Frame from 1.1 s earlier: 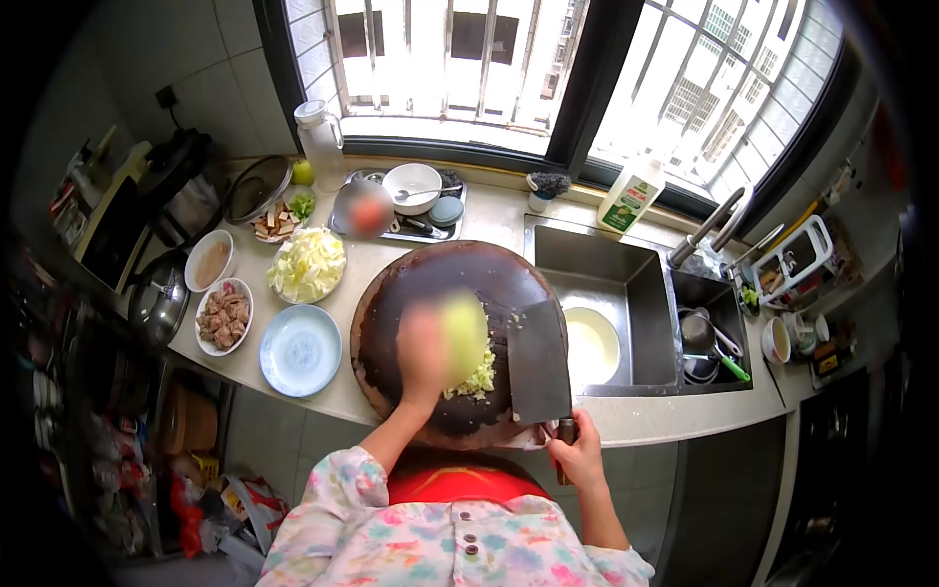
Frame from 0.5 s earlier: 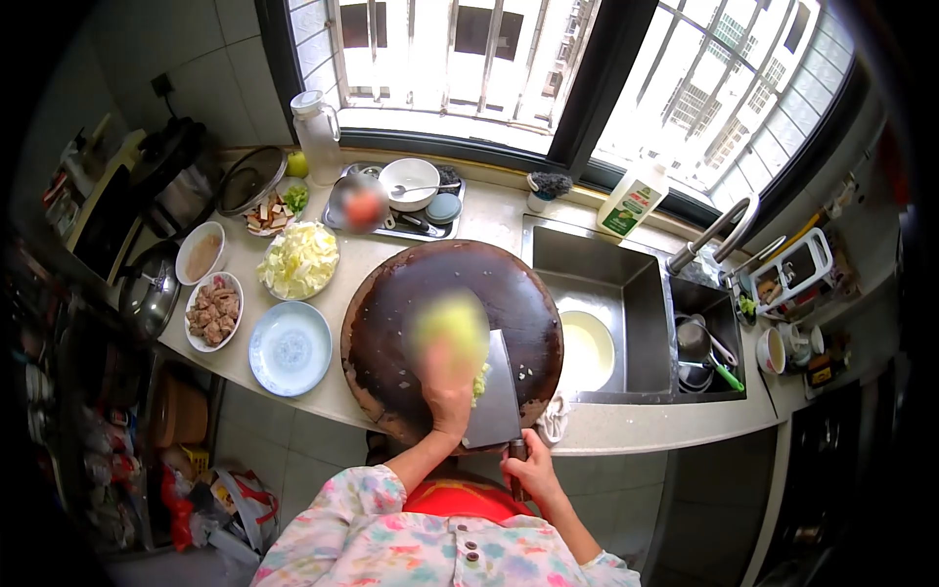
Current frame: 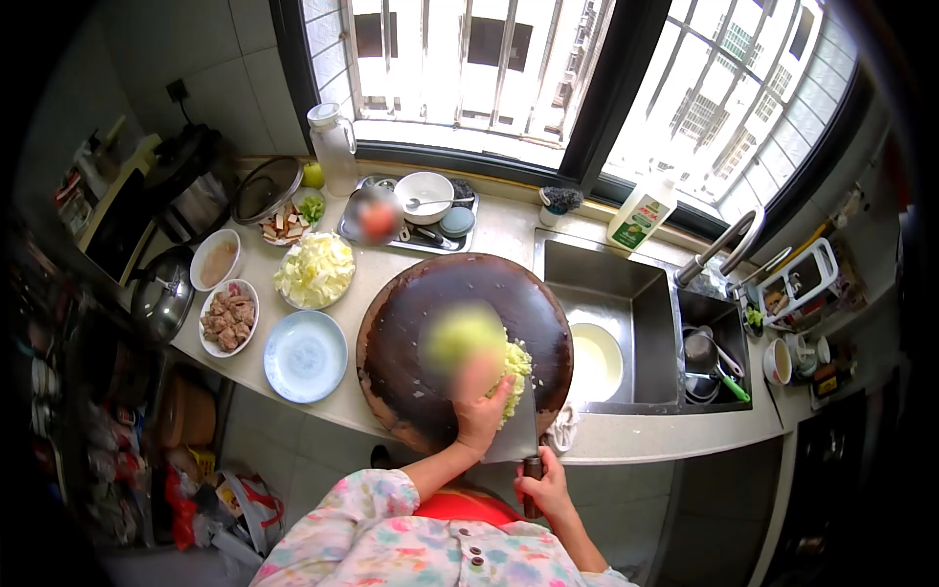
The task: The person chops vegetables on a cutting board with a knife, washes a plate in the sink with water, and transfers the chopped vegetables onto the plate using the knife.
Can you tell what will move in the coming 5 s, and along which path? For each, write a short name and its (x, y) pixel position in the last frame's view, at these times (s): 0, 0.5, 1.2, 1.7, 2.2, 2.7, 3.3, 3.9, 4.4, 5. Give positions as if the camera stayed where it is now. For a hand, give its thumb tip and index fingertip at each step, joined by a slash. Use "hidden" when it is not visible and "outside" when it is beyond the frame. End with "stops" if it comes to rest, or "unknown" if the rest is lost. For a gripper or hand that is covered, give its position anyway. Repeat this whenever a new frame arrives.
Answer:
steel cleaver with dark handle: (515, 423) (451, 414) (316, 393) (315, 389) (335, 370) (305, 311) (455, 338) (524, 360) (509, 375) (365, 380)
chopped green vegetables: (505, 376) (450, 371) (330, 355) (321, 351) (315, 351) (303, 353) stops
chopped green vegetables: (468, 335) (468, 335) (468, 335) (468, 335) (468, 335) (468, 335) (468, 335) (486, 340) (506, 341) (354, 350)
left hand: (510, 376)/(496, 363) (430, 365)/(414, 349) (303, 344)/(298, 333) (322, 343)/(322, 338) (297, 335)/(297, 331) (290, 326)/(287, 325) (316, 330)/(318, 323) (494, 337)/(483, 311) (516, 346)/(511, 326) (365, 347)/(354, 331)
right hand: (515, 479)/(524, 461) (453, 476)/(462, 454) (330, 421)/(335, 408) (338, 425)/(341, 408) (361, 428)/(364, 405) (315, 386)/(323, 363) (444, 409)/(472, 379) (517, 418)/(546, 387) (494, 430)/(523, 394) (370, 435)/(389, 393)

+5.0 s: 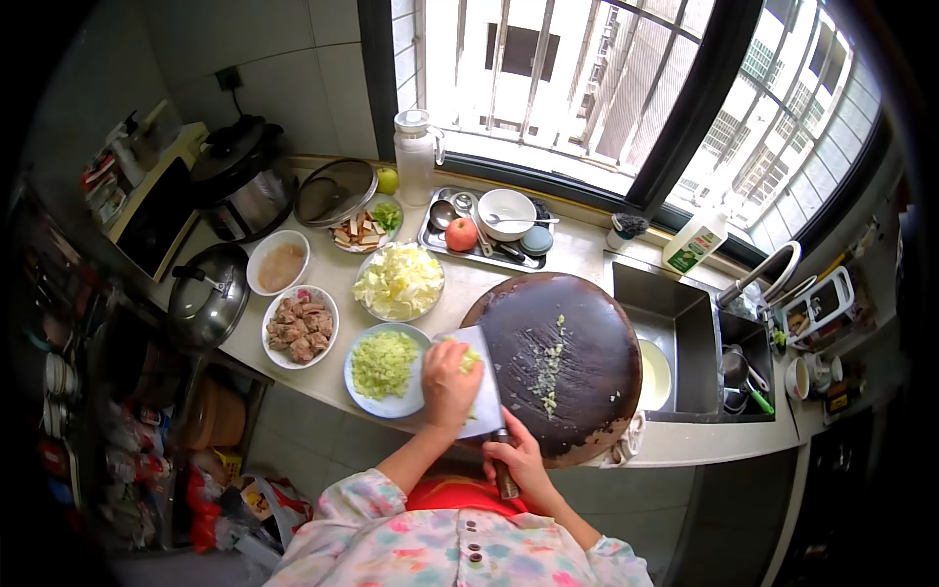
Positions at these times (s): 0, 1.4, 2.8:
steel cleaver with dark handle: (478, 396) (419, 414) (597, 417)
chopped green vegetables: (464, 367) (384, 354) (402, 366)
left hand: (477, 363)/(466, 348) (417, 367)/(412, 365) (513, 346)/(516, 350)
right hand: (488, 449)/(498, 407) (438, 463)/(449, 423) (593, 473)/(616, 443)

